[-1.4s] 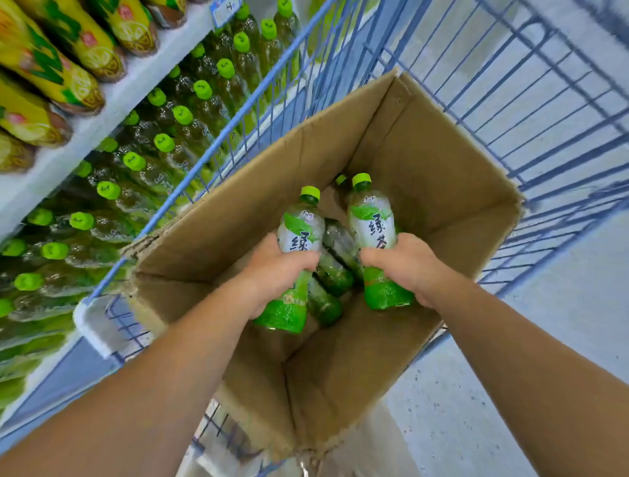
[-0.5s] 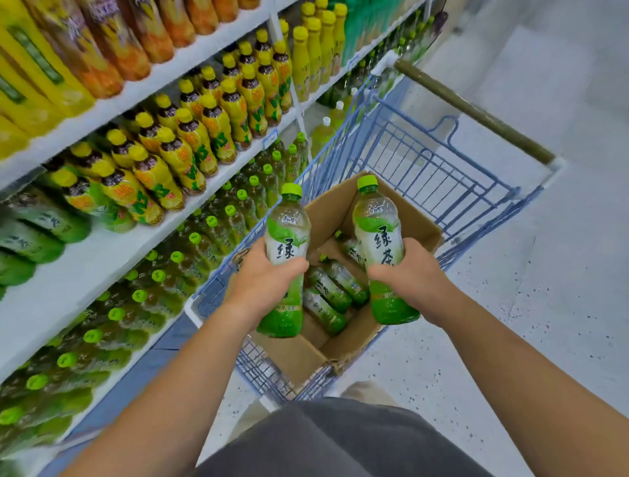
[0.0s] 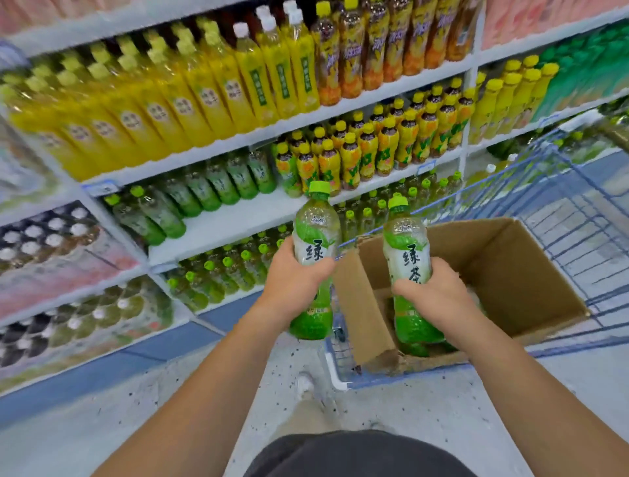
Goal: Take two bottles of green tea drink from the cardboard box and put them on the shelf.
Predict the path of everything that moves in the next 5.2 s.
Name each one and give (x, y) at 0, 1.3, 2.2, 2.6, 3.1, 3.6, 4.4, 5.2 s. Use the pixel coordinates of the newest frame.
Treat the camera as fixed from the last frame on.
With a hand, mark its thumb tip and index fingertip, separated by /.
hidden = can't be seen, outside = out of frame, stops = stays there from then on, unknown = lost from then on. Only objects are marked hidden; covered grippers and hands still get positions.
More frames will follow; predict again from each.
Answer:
green tea bottle: (314, 262) (142, 220) (191, 211) (188, 207) (187, 198) stops
green tea bottle: (410, 270) (154, 223) (208, 210) (210, 210) (207, 203) (204, 200) stops
left hand: (331, 260)/(318, 243) (127, 221)/(116, 212) (191, 218)/(180, 214) (196, 227)/(180, 217) (196, 226)/(181, 219) (194, 224)/(179, 218) (192, 222)/(178, 217) (184, 223)/(185, 226)
right hand: (388, 283)/(403, 271) (159, 238)/(171, 222) (204, 217)/(211, 204) (205, 221)/(211, 203) (212, 222)/(213, 207) (209, 218)/(212, 208) (207, 218)/(208, 208) (206, 217)/(215, 200)

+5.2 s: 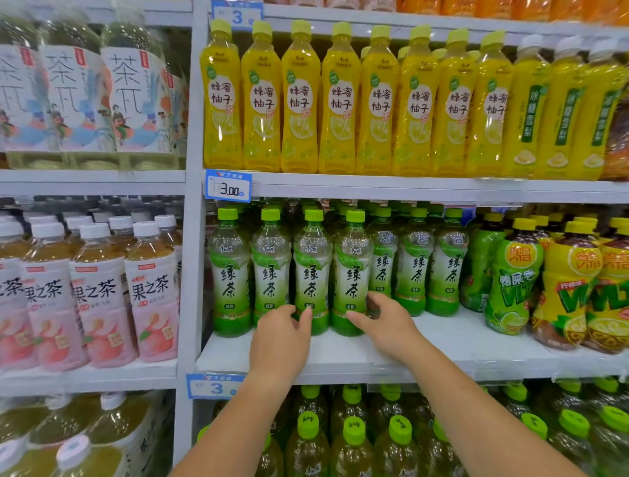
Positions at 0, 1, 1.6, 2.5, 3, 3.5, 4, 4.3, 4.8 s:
left hand: (309, 302)/(301, 314) (325, 324)/(313, 320) (374, 251)/(348, 283) unknown
right hand: (346, 308)/(361, 291) (383, 330)/(381, 320) (463, 293)/(452, 306) unknown

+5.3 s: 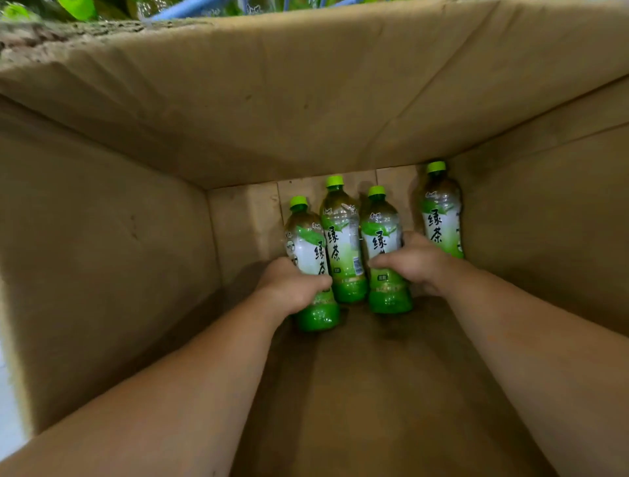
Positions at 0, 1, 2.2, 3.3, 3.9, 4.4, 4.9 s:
green tea bottle: (311, 264) (230, 335) hidden hidden outside outside outside
green tea bottle: (384, 251) (420, 319) hidden hidden outside outside outside
left hand: (327, 282)/(316, 276) (277, 419)/(254, 381) unknown
right hand: (364, 267)/(378, 249) (366, 330)/(394, 278) unknown

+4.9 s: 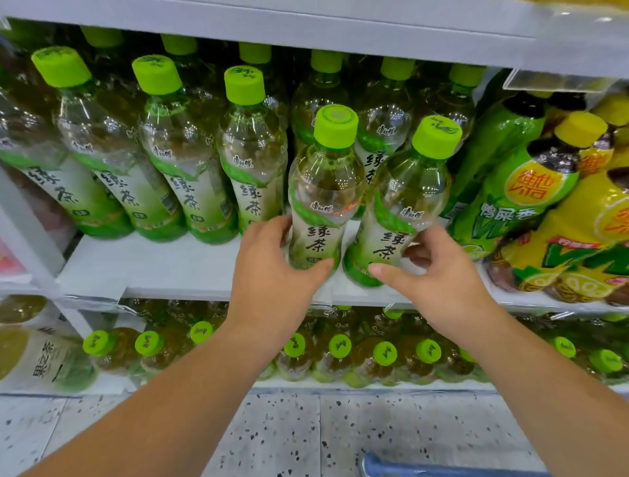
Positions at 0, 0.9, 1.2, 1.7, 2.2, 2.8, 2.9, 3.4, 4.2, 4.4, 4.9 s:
green tea bottle: (323, 199) (319, 180) (319, 177) (318, 169) (319, 168) (323, 174) (320, 184) stops
green tea bottle: (401, 207) (389, 183) (388, 179) (387, 175) (388, 173) (388, 178) stops
left hand: (331, 258)/(301, 223) (317, 246)/(299, 263) (320, 242)/(300, 257) (320, 236)/(302, 252) (319, 237)/(300, 252) (306, 245)/(297, 243) (304, 244)/(296, 240) (296, 258)/(295, 240) unknown
right hand: (368, 265)/(387, 237) (358, 246)/(369, 221) (357, 242)/(376, 220) (358, 239)/(375, 215) (360, 239)/(371, 212) (367, 239)/(379, 213) (370, 239)/(386, 218) (390, 273)/(389, 266) unknown

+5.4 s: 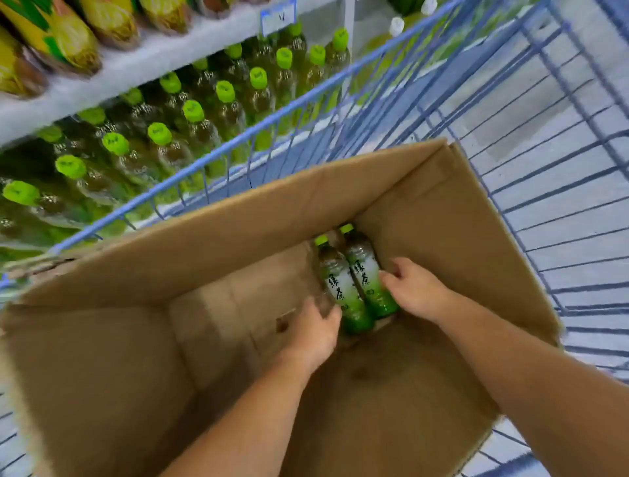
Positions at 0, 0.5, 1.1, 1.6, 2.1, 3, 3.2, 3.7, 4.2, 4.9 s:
green tea bottle: (342, 285) (343, 287) (297, 309) (271, 337) outside hidden hidden hidden outside outside
green tea bottle: (369, 272) (368, 273) (357, 283) (358, 303) (404, 428) hidden hidden hidden outside outside
left hand: (336, 303)/(319, 301) (359, 303)/(345, 293) (316, 326)/(289, 312) (299, 371)/(279, 346) outside/(168, 467) unknown
right hand: (381, 270)/(387, 265) (367, 281)/(381, 281) (343, 297)/(351, 284) (342, 318)/(336, 309) (333, 466)/(342, 390) unknown

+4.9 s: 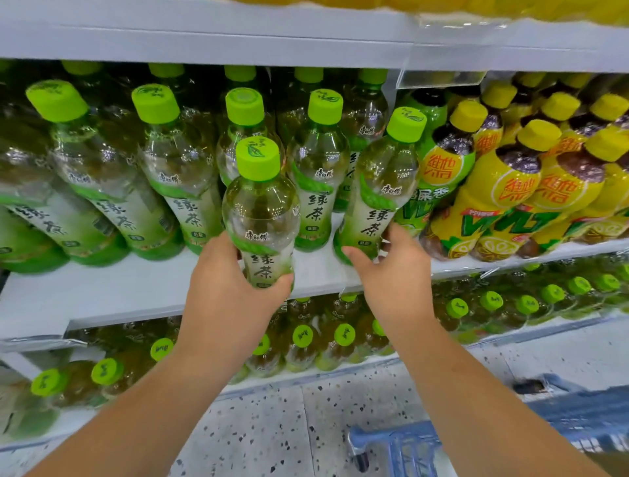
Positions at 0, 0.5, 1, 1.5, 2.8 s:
green tea bottle: (262, 224) (268, 224) (273, 223) (180, 247) outside
green tea bottle: (378, 190) (376, 173) (370, 175) (370, 175) hidden
left hand: (296, 272)/(264, 255) (292, 281)/(261, 257) (286, 284)/(257, 259) (195, 320)/(175, 285) outside
right hand: (347, 245)/(368, 234) (343, 225)/(361, 221) (347, 236)/(373, 207) (128, 307)/(158, 254) outside

